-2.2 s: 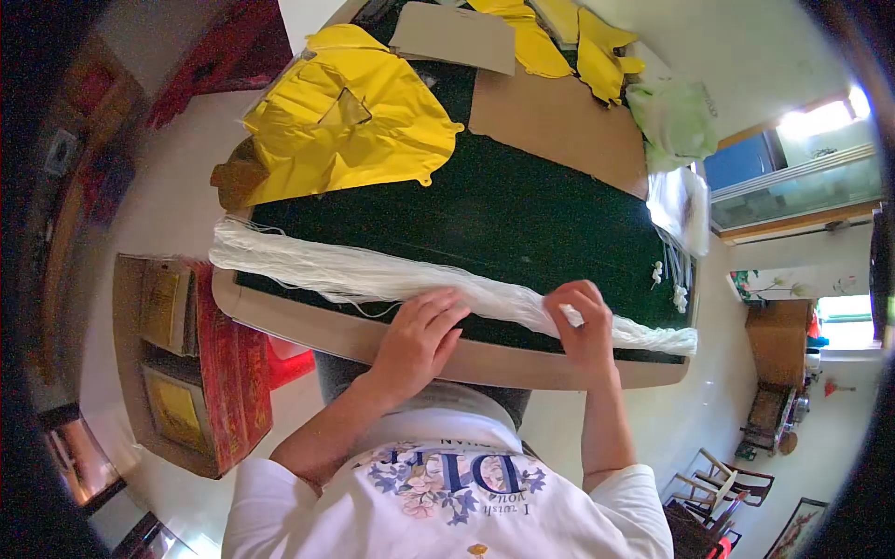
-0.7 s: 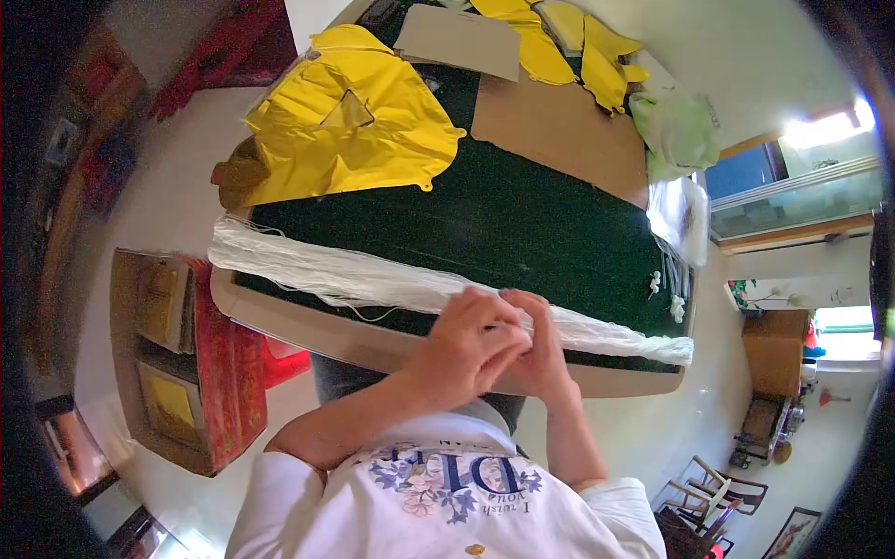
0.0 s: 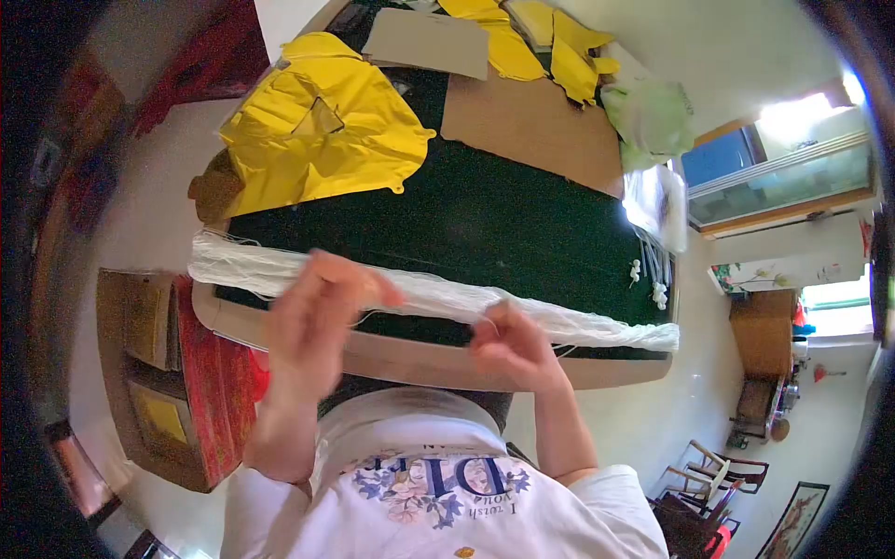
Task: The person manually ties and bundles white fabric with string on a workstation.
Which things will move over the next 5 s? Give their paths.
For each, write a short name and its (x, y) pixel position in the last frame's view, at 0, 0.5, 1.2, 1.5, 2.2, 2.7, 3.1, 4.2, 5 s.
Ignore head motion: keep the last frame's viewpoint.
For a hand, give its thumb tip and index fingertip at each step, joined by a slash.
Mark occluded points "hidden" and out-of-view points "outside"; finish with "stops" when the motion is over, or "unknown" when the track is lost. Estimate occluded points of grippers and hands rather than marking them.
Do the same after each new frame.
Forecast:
white string strand: (445, 312) (410, 322) (437, 341) (439, 349) (444, 356) (433, 337) (454, 372) (440, 337) (439, 356)
left hand: (387, 299)/(388, 302) (349, 294)/(353, 296) (443, 371)/(448, 360) (437, 369)/(442, 359) (442, 378)/(445, 368) (435, 367)/(441, 356) (442, 380)/(446, 370) (433, 357)/(439, 347) (441, 366)/(440, 355)
right hand: (483, 358)/(463, 335) (479, 345)/(469, 353) (443, 388)/(442, 374) (442, 386)/(442, 373) (456, 383)/(448, 364) (459, 387)/(451, 373) (458, 379)/(453, 369) (456, 364)/(453, 354) (455, 367)/(450, 349)

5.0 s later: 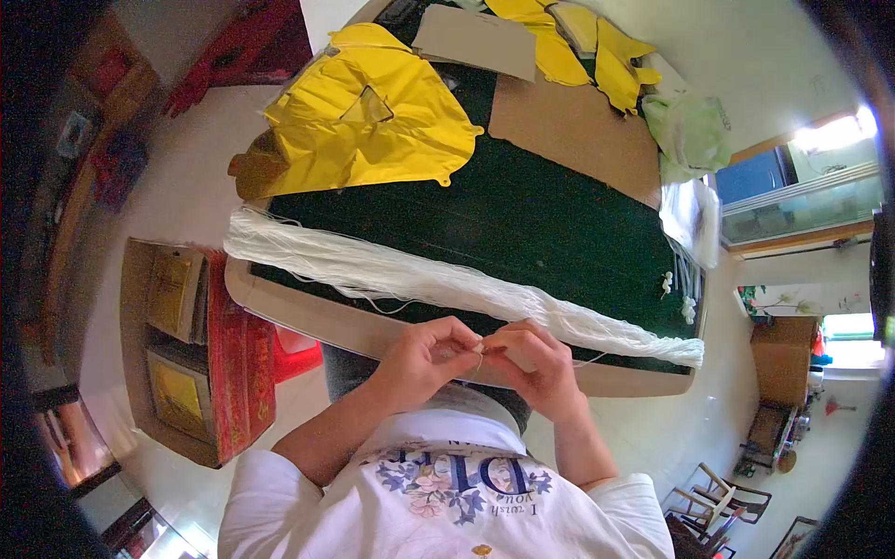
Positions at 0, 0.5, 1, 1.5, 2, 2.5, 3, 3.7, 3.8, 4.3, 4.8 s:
white string strand: (478, 348) (476, 339) (483, 351) (487, 354) (500, 378) (480, 332) (489, 353) (480, 345) (497, 353) (488, 339) (480, 335)
left hand: (479, 358)/(479, 347) (474, 349)/(470, 339) (476, 358)/(476, 349) (477, 359)/(478, 348) (480, 368)/(476, 367) (476, 354)/(473, 344) (478, 360)/(480, 352) (473, 350)/(474, 343) (481, 350)/(481, 344) (468, 345)/(470, 335) (473, 341)/(477, 330)

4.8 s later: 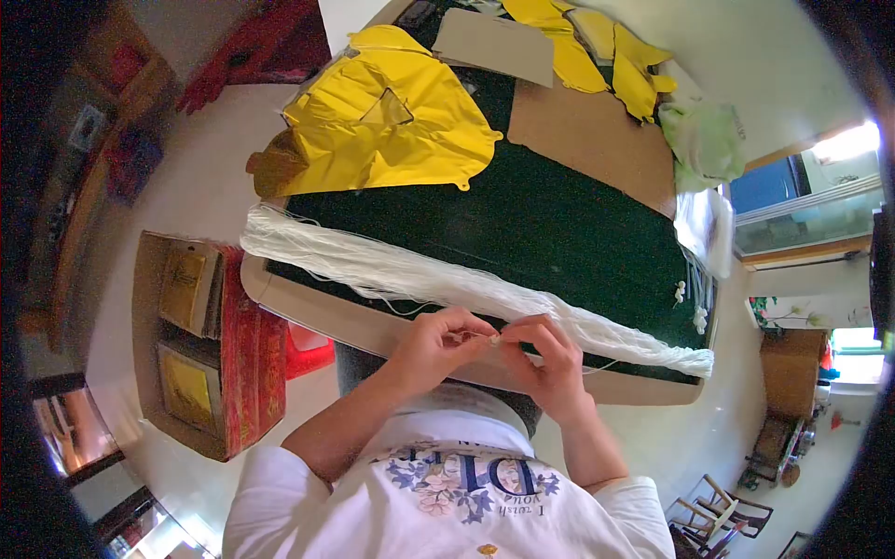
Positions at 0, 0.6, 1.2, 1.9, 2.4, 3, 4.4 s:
white string strand: (496, 340) (494, 324) (492, 331) (512, 338) (677, 269) stops
left hand: (488, 345)/(492, 334) (481, 310)/(487, 310) (481, 335)/(479, 327) (498, 350)/(511, 336) (479, 340)/(491, 326) (480, 324)/(491, 312) (460, 308)/(465, 298)
right hand: (508, 350)/(507, 337) (486, 339)/(493, 327) (501, 365)/(498, 347) (525, 349)/(525, 339) (682, 269)/(687, 264) (581, 331)/(582, 328) (571, 315)/(575, 311)

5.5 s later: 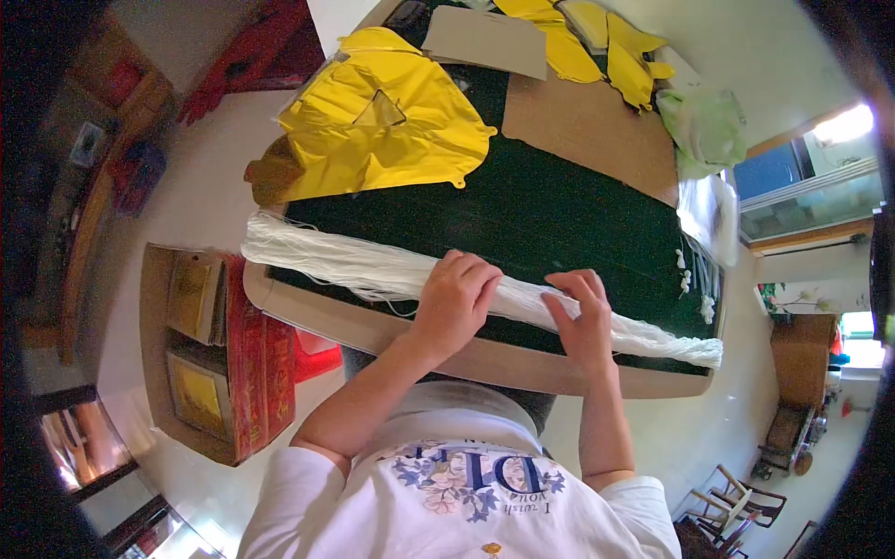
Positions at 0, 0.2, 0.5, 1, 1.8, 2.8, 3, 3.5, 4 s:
white string strand: hidden hidden hidden hidden (484, 330) (530, 364) (498, 340) (509, 343) (503, 301)
left hand: (494, 282)/(494, 278) (505, 292)/(504, 288) (507, 301)/(509, 296) (495, 303)/(498, 293) (568, 372)/(570, 362) (497, 392)/(516, 376) (496, 362)/(505, 345) (506, 379)/(512, 371) (469, 361)/(509, 285)
right hand: (550, 294)/(557, 285) (531, 315)/(534, 308) (528, 310)/(536, 301) (536, 318)/(542, 302) (502, 354)/(478, 321) (538, 354)/(537, 341) (523, 367)/(521, 352) (523, 364)/(517, 350) (522, 354)/(517, 334)

